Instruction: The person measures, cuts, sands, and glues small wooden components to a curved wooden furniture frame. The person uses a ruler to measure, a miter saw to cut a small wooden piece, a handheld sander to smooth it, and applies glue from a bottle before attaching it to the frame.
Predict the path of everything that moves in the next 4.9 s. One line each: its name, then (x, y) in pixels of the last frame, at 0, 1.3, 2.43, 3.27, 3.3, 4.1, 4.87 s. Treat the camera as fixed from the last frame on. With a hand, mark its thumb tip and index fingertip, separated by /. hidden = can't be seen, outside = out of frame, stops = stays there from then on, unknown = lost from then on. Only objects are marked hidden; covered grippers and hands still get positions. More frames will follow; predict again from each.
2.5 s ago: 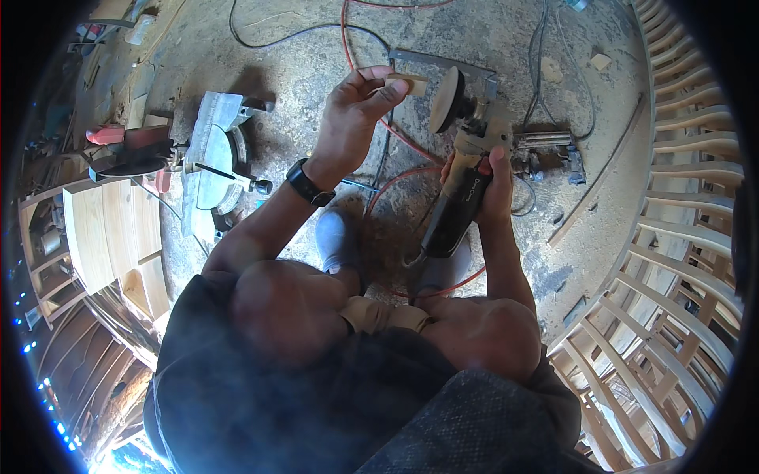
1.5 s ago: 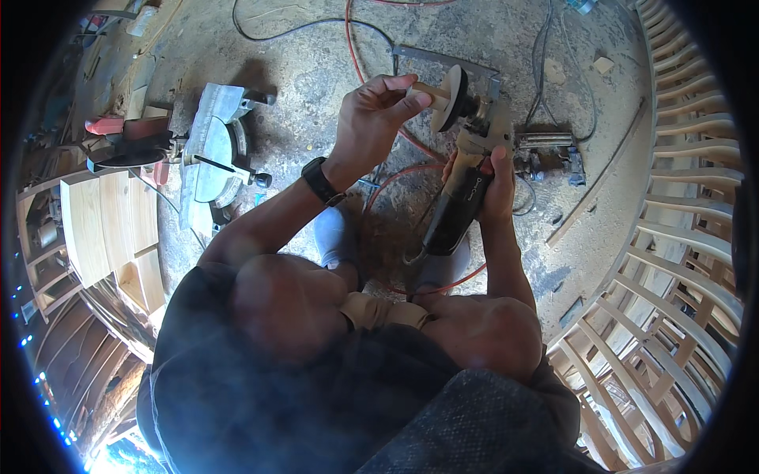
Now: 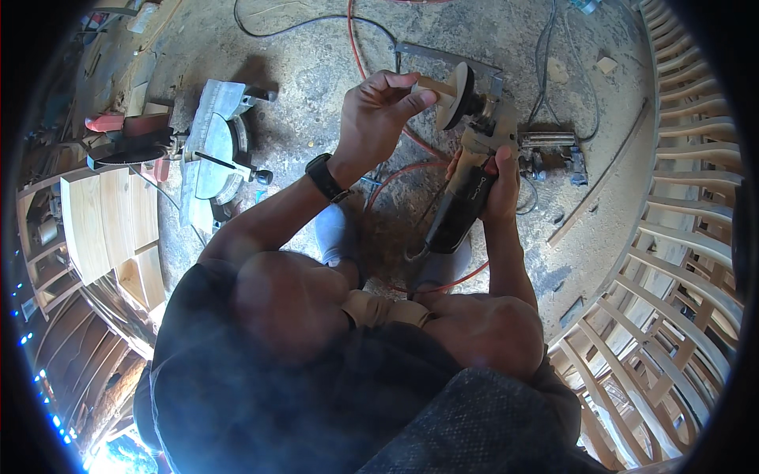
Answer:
small wooden block: (435, 87) (436, 88) (437, 87) (414, 72) (411, 67) (389, 56) (429, 41)
angle grinder with sanding disc: (472, 167) (472, 167) (473, 167) (479, 161) (481, 160) (470, 117) (467, 97)
left hand: (423, 95)/(419, 82) (424, 97)/(418, 82) (427, 96)/(421, 83) (396, 72)/(400, 66) (388, 67)/(395, 62) (364, 44)/(375, 41) (419, 43)/(414, 19)
right hand: (506, 145)/(471, 141) (508, 146)/(470, 141) (506, 147)/(473, 140) (512, 144)/(473, 138) (511, 144)/(473, 136) (494, 111)/(457, 109) (449, 129)/(466, 126)

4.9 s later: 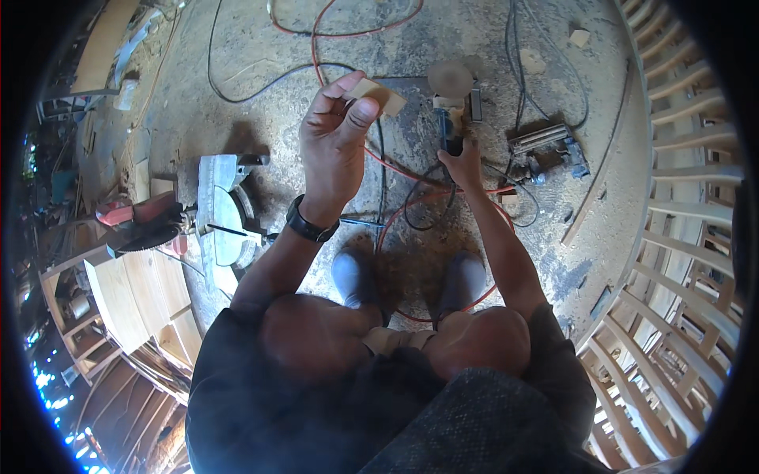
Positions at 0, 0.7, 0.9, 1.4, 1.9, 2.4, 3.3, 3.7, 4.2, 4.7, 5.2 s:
small wooden block: (377, 96) (615, 346) (612, 374) outside (607, 464) (606, 468) hidden hidden (598, 470) (603, 465) (600, 472)
angle grinder with sanding disc: (449, 116) (507, 201) stops
left hand: (366, 105)/(357, 75) (611, 345)/(635, 322) (602, 378)/(626, 363) (610, 445)/(628, 439) outside/(592, 473) (583, 472)/(605, 462) (579, 468)/(580, 466) stops
right hand: (439, 153)/(456, 145) (598, 367)/(620, 348) (591, 389)/(611, 377) outside (601, 466)/(604, 462) (602, 471)/(602, 467) outside/(595, 470) outside outside stops

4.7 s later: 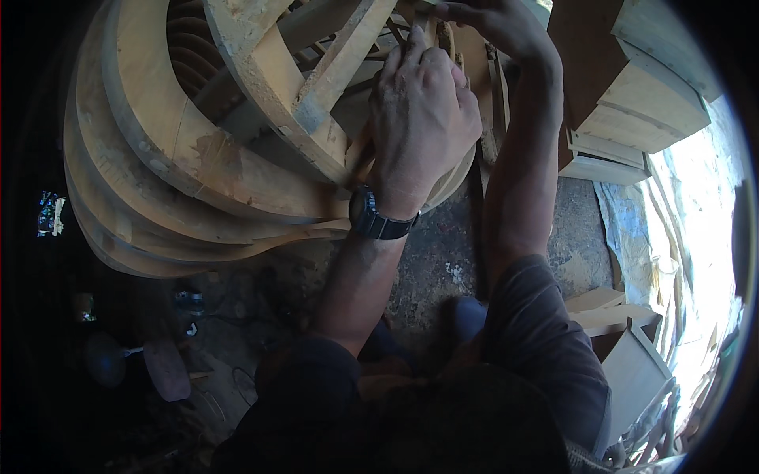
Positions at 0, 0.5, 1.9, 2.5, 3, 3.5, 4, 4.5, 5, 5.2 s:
left hand: (455, 79)/(449, 79) (456, 82)/(451, 77) (445, 84)/(436, 74) (447, 70)/(429, 53) (463, 18)/outside (460, 38)/outside outside outside outside outside
right hand: (440, 10)/(437, 4) (438, 2)/(427, 1) (420, 3)/outside (426, 3)/outside (423, 7)/(397, 9) (418, 10)/(398, 9) (420, 5)/(402, 6) (427, 1)/outside (438, 5)/outside (430, 6)/outside

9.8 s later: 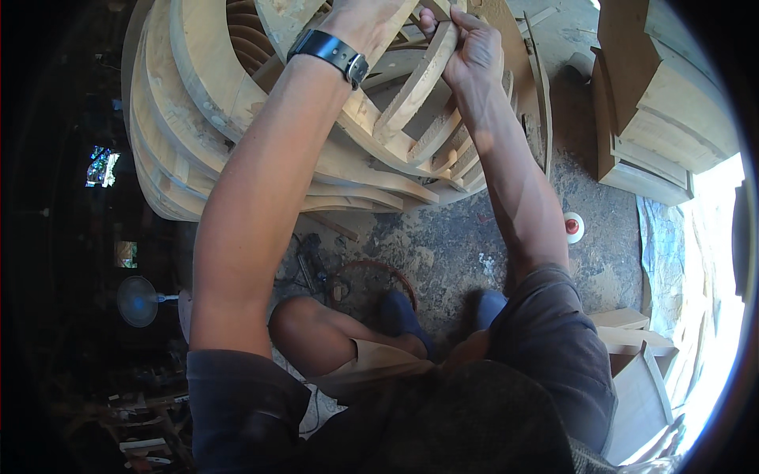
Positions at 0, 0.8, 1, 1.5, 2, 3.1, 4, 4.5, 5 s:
left hand: outside outside/(425, 7) outside/(421, 6) outside outside/(418, 2) outside (452, 47)/(433, 20) (469, 117)/(470, 87) (467, 112)/(472, 78)
right hand: (451, 6)/outside (460, 7)/(437, 2) (450, 4)/outside (468, 5)/(446, 0) (459, 9)/(448, 5) (455, 6)/(444, 9) (445, 8)/(459, 6) (455, 12)/(462, 1) (449, 6)/outside

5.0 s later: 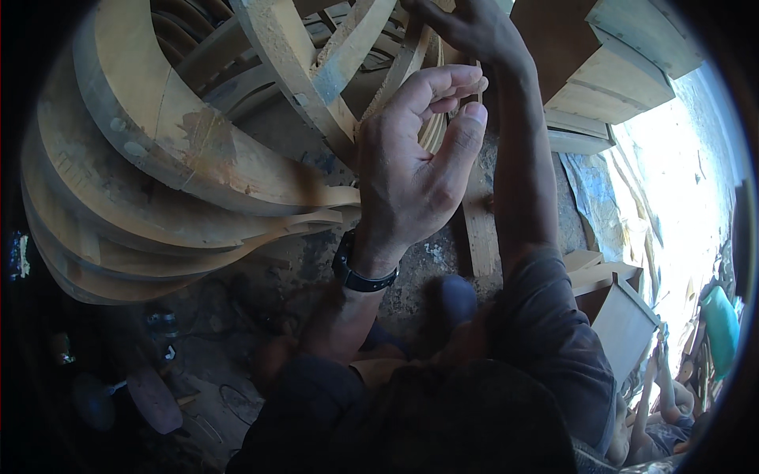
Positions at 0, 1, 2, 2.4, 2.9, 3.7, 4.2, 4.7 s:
small wooden block: hidden outside outside outside (424, 20) (476, 123) (488, 132) (512, 106)
glue bottle with red nozzle: (525, 200) (525, 200) (525, 200) (525, 200) (525, 200) (525, 200) (511, 187) hidden
left hand: (477, 110)/(471, 72) (478, 110)/(475, 79) (471, 139)/(472, 106) (470, 142)/(469, 109) (468, 126)/(440, 79) (484, 134)/(479, 120) (500, 146)/(493, 132) (494, 107)/(506, 93)
right hand: outside outside outside outside (470, 46)/(444, 65) (535, 207)/(518, 209) (520, 165)/(511, 162) unknown

